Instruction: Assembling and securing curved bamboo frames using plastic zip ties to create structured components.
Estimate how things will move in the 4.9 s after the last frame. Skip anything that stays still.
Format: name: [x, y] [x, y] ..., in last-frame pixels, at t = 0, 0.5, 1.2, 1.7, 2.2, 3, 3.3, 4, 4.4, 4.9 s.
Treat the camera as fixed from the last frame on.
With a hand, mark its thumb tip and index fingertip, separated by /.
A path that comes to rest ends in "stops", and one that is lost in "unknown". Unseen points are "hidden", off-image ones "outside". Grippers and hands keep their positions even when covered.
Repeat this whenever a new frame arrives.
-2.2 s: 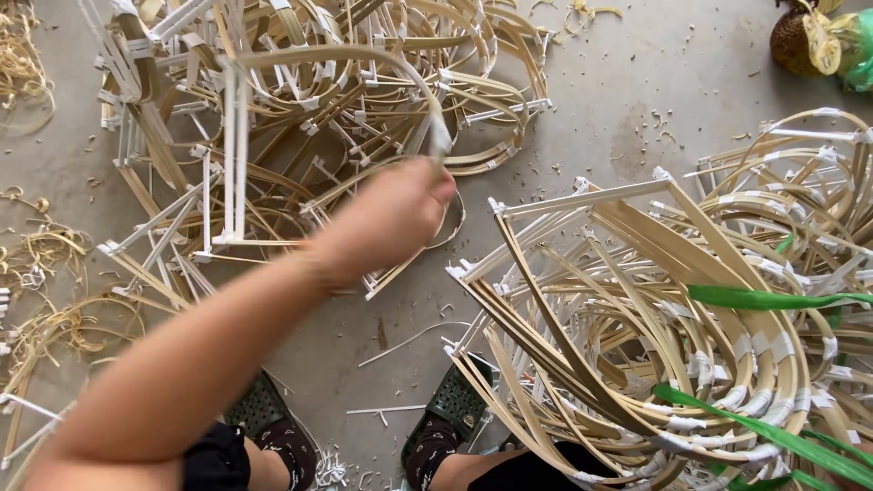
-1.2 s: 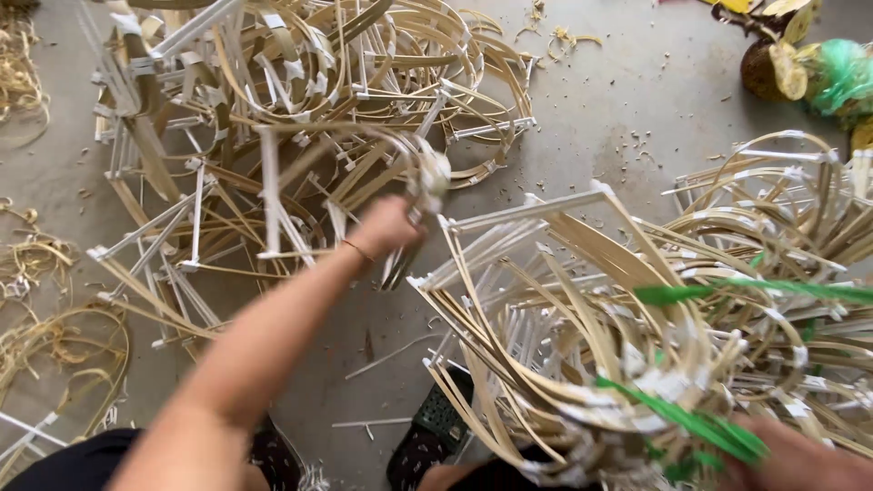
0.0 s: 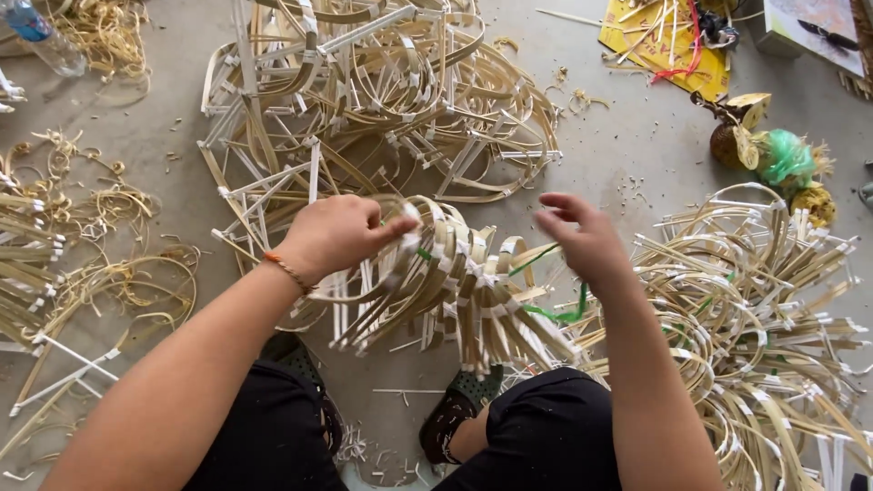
large bundle of bamboo frames on green strap: [471, 293] [473, 306] [506, 241] [501, 243] [512, 260] [520, 269] [501, 269] [509, 257] [510, 257] [501, 258]
small bunch of U-shaped bamboo frames: hidden hidden [300, 242] [285, 238] [312, 221] [446, 273] hidden hidden hidden hidden
small bunch of U-shaped bamboo frames: hidden hidden hidden hidden hidden hidden hidden [288, 249] [280, 251] [273, 276]
left hand: [415, 243]/[377, 233] [465, 223]/[464, 200] [321, 256]/[324, 256] [339, 337]/[326, 270] [360, 264]/[347, 250] [505, 231]/[484, 207] [480, 192]/[466, 168] [344, 287]/[342, 278] [281, 331]/[301, 316] [317, 351]/[316, 318]
right hand: [536, 221]/[540, 202] [511, 250]/[508, 273] [621, 210]/[610, 231] [624, 206]/[614, 229] [587, 218]/[570, 223] [566, 189]/[540, 185] [544, 227]/[544, 250] [642, 220]/[631, 244] [625, 212]/[620, 233] [615, 213]/[607, 236]

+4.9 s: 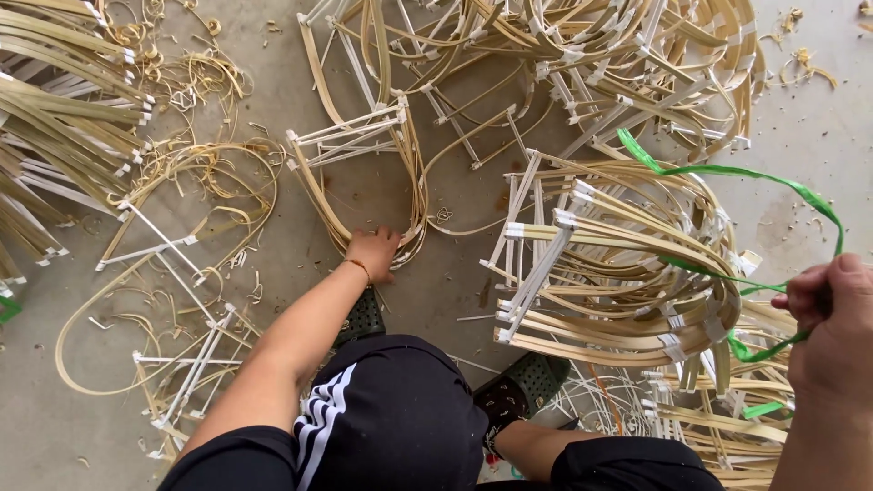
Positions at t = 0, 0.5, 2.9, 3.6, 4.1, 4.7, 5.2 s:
large bundle of bamboo frames on green strap: [628, 266] [628, 281] [698, 293] [680, 264] [707, 258] [694, 247] [691, 254]
small bunch of U-shaped bamboo frames: [362, 184] [358, 136] hidden hidden hidden hidden hidden
small bunch of U-shaped bamboo frames: hidden hidden hidden outside outside outside [303, 155]
left hand: [382, 277]/[390, 242] [400, 218]/[394, 212] [397, 263]/[397, 258] [530, 31]/[500, 34] [526, 7]/[519, 23] [534, 62]/[525, 53] [367, 232]/[367, 219]
right hand: [845, 278]/[811, 305] [797, 273]/[764, 281] outside outside outside outside outside

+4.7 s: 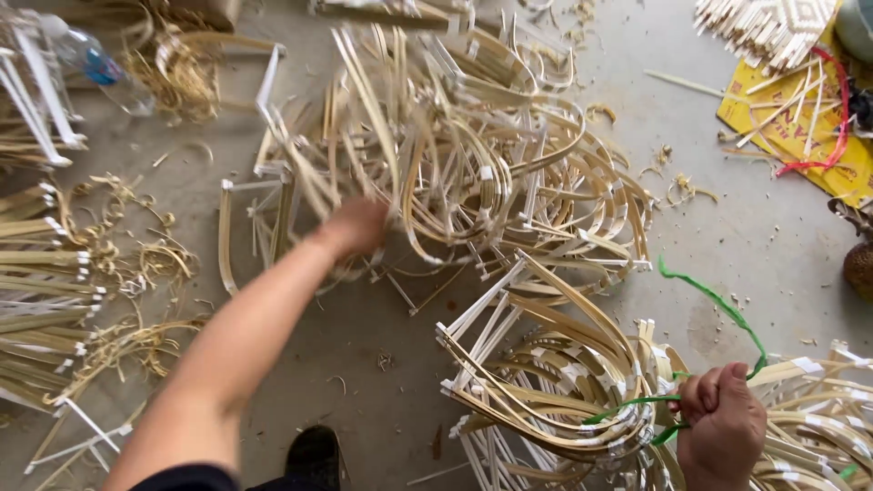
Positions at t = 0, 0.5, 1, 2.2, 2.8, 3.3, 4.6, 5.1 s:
large bundle of bamboo frames on green strap: [559, 382] [561, 387] [549, 391] [529, 472] [546, 473] outside hidden hidden
small bunch of U-shaped bamboo frames: [341, 150] [151, 372] [252, 311] [419, 323] [491, 371] hidden hidden hidden
small bunch of U-shaped bamboo frames: hidden hidden hidden hidden hidden hidden [343, 347] [322, 364]
left hand: [388, 225]/[384, 214] [229, 433]/[235, 413] [358, 323]/[351, 310] [491, 378]/[496, 332] [519, 442]/[532, 398] [551, 437]/[530, 422] [287, 393]/[300, 375] [316, 455]/[317, 452]
right hand: [749, 365]/[714, 402] [757, 369]/[723, 407] [755, 375]/[720, 413] [532, 398]/[521, 395] [536, 417]/[526, 399] [583, 410]/[566, 373] unknown

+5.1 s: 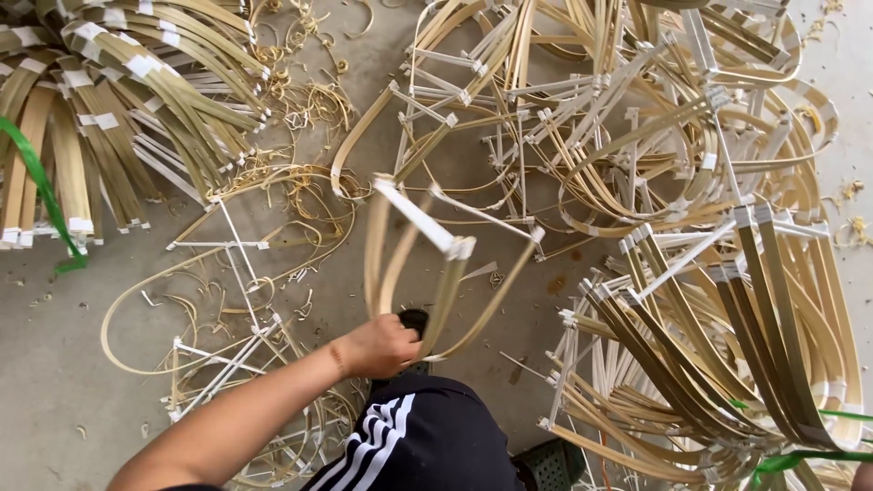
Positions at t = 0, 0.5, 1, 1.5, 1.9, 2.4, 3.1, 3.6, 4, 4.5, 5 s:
large bundle of bamboo frames on green strap: hidden [698, 340] [703, 372] [698, 381] [701, 392] [709, 382] [702, 392] [692, 390] [703, 379] [694, 374] [711, 370]
small bunch of U-shaped bamboo frames: [443, 273] [312, 147] [445, 121] [453, 169] [448, 268] [450, 145] [350, 162] [386, 204] [315, 262] [413, 172] [391, 185]
left hand: [410, 352]/[411, 349] [362, 214]/[354, 200] [467, 208]/[468, 198] [402, 218]/[407, 212] [439, 374]/[434, 369] [482, 220]/[483, 208] [450, 208]/[439, 203] [454, 295]/[443, 284] [337, 358]/[323, 358] [485, 237]/[465, 230] [445, 271]/[437, 271]

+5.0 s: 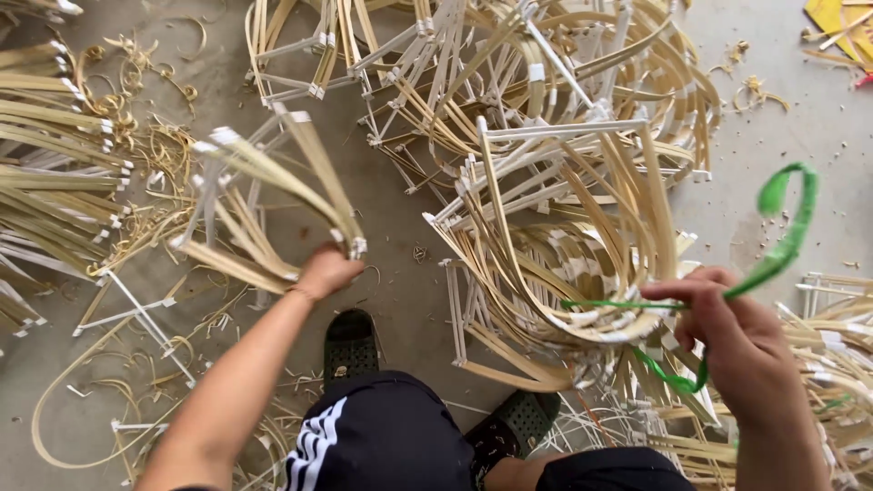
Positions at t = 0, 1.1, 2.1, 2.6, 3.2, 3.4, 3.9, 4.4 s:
large bundle of bamboo frames on green strap: [573, 266] [618, 394] [583, 391] [500, 418] [506, 356] [503, 344] [592, 376] [594, 332]
small bunch of U-shaped bamboo frames: [273, 205] [458, 254] [479, 379] hidden hidden hidden hidden hidden
left hand: [359, 267]/[354, 270] [551, 430]/[541, 353] [417, 388]/[406, 385] [627, 362]/[630, 291] [456, 329]/[494, 251] [329, 222]/[340, 159] [444, 298]/[423, 254] [434, 196]/[436, 142]
right hand: [703, 288]/[655, 298] [580, 334]/[569, 361] [806, 337]/[763, 322] [580, 357]/[556, 379] [622, 328]/[585, 366] [684, 306]/[654, 348] outside/[805, 398] [759, 461]/[777, 462]

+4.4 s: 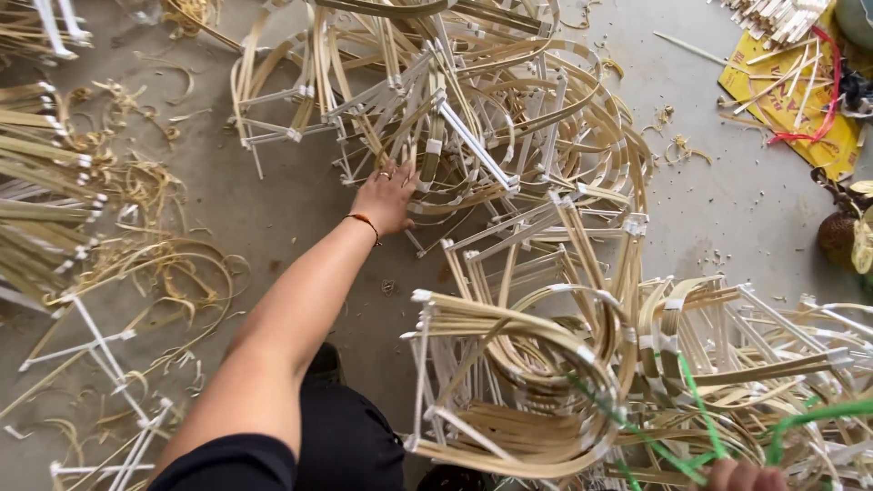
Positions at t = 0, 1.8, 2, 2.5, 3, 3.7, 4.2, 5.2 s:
large bundle of bamboo frames on green strap: [559, 355] [574, 313] [570, 309] [565, 317] [558, 311] [560, 302] [562, 330] [620, 370]
small bunch of U-shaped bamboo frames: hidden [220, 243] [219, 232] [238, 216] [233, 223] [248, 250] [339, 205] hidden
left hand: [411, 226]/[413, 177] [256, 314]/[226, 308] [289, 252]/[244, 205] [337, 242]/[329, 248] [301, 264]/[296, 266] [318, 301]/[310, 294] [446, 274]/[440, 268] [600, 325]/[570, 346]
right hand: [710, 469]/[725, 468] [691, 370]/[680, 367] [686, 375]/[691, 370] [735, 351]/[727, 385] [727, 342]/[712, 387] [729, 327]/[716, 378] [691, 277]/[662, 309] [816, 301]/[778, 272]

